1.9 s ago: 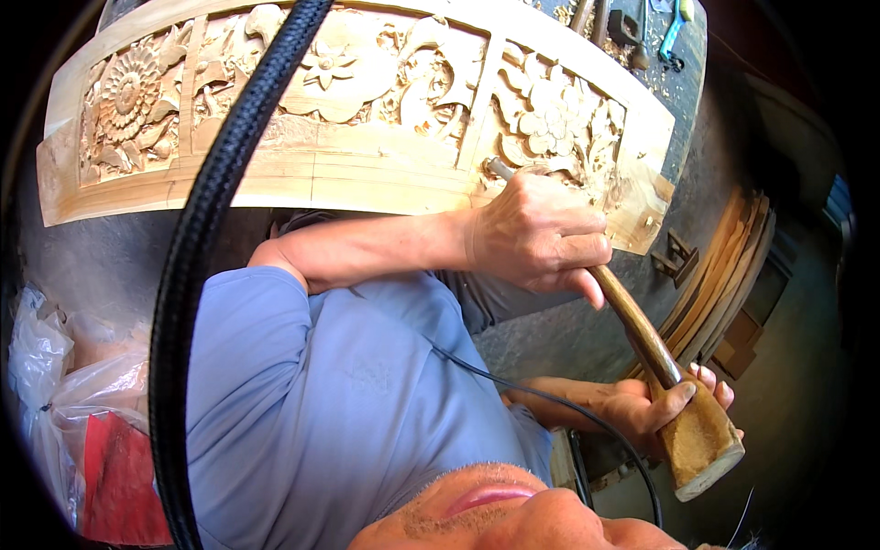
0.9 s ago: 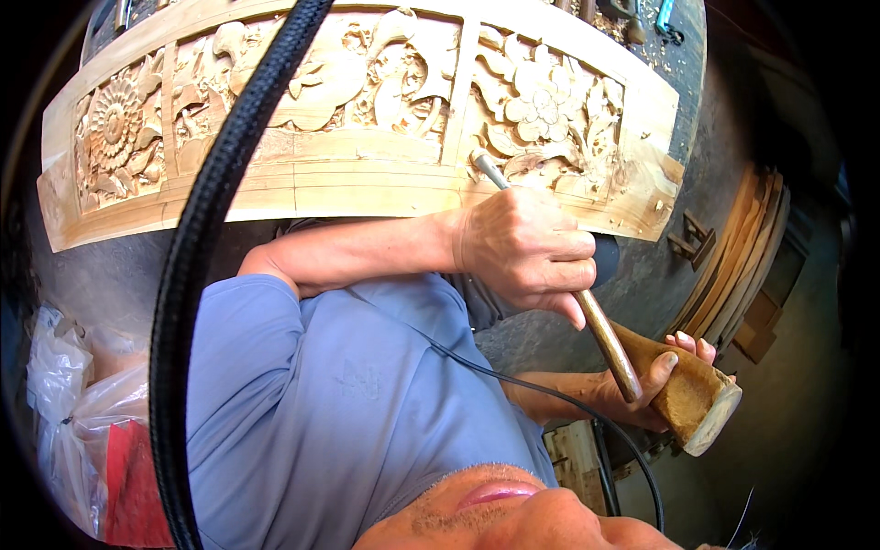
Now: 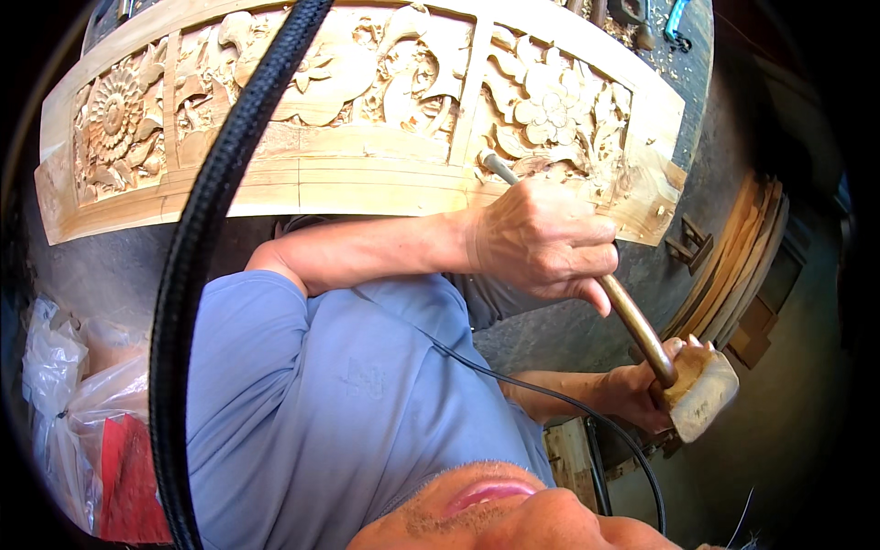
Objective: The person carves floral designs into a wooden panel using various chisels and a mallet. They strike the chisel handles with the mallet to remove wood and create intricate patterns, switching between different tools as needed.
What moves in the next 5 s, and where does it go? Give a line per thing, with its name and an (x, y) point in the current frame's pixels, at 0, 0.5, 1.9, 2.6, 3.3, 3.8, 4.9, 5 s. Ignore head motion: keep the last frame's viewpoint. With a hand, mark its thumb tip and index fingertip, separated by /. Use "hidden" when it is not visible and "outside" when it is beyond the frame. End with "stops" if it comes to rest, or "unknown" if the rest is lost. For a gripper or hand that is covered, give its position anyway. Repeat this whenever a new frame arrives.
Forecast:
wooden-handled chisel: (609, 286) (607, 284) (612, 268) (636, 266) (639, 255) (642, 250) (632, 244) (631, 248)
wooden mallet: (692, 389) (688, 429) (723, 437) (677, 373) (706, 355) (717, 355) (738, 348) (743, 395)
left hand: (605, 314)/(583, 261) (603, 315)/(578, 261) (610, 311)/(586, 242) (623, 281)/(635, 242) (626, 268)/(632, 230) (635, 269)/(618, 232) (629, 270)/(616, 222) (624, 282)/(623, 227)
right hand: (687, 357)/(728, 385) (693, 371)/(724, 395) (719, 376)/(757, 401) (675, 347)/(698, 352) (700, 319)/(730, 329) (708, 315)/(738, 328) (722, 329)/(762, 346) (732, 347)/(774, 366)

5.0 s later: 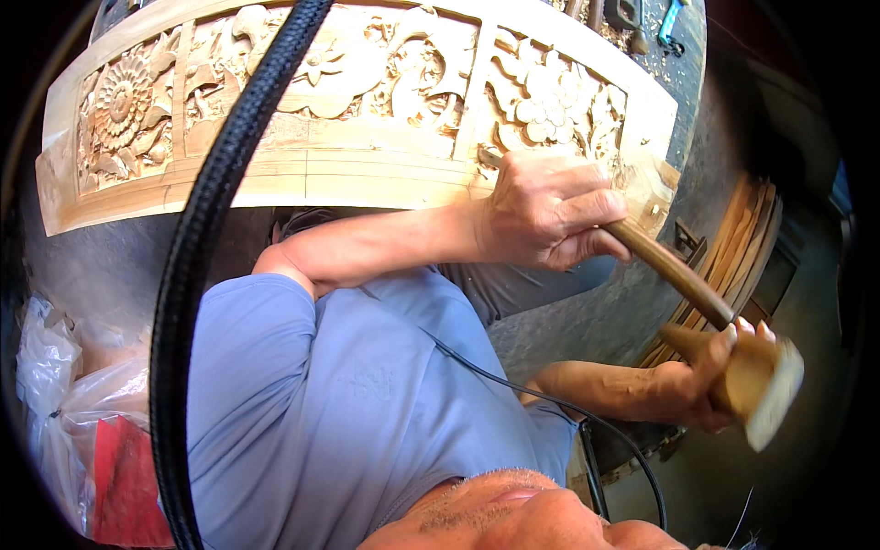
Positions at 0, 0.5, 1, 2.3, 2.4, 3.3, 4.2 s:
wooden-handled chisel: (627, 234) (592, 316) (624, 270) (607, 271) (608, 272) (580, 296) (583, 297)
wooden mallet: (743, 375) (668, 334) (663, 318) (669, 310) (672, 316) (683, 338) (685, 370)
left hand: (622, 267)/(619, 215) (585, 330)/(587, 287) (618, 283)/(612, 248) (603, 294)/(590, 248) (605, 295)/(588, 248) (572, 317)/(554, 269) (578, 322)/(555, 271)
right hand: (729, 329)/(772, 346) (658, 310)/(683, 307) (652, 301)/(678, 295) (651, 286)/(678, 279) (654, 290)/(678, 282) (666, 311)/(699, 303) (678, 338)/(724, 354)

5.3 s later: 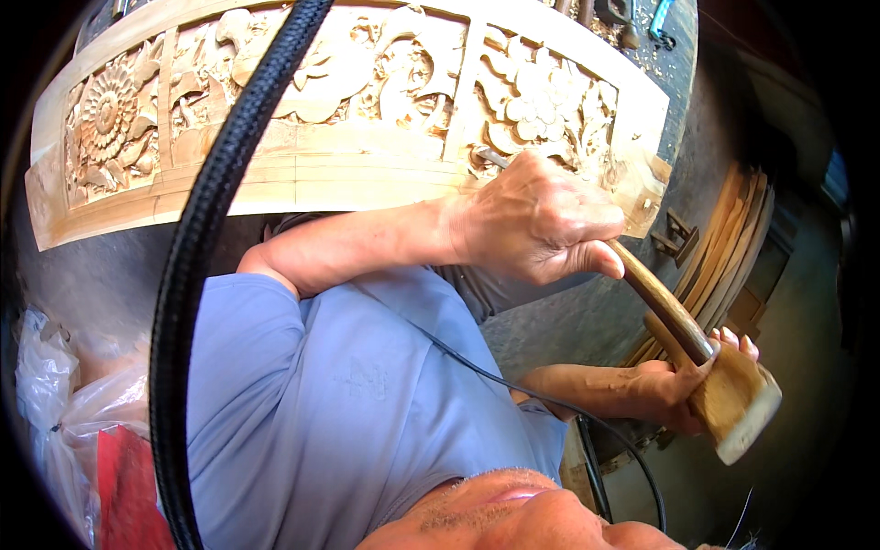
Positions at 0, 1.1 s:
wooden-handled chisel: (623, 258) (584, 301)
wooden mallet: (720, 392) (699, 362)
left hand: (619, 283)/(578, 237) (579, 328)/(567, 272)
right hand: (708, 328)/(745, 352) (686, 314)/(727, 340)

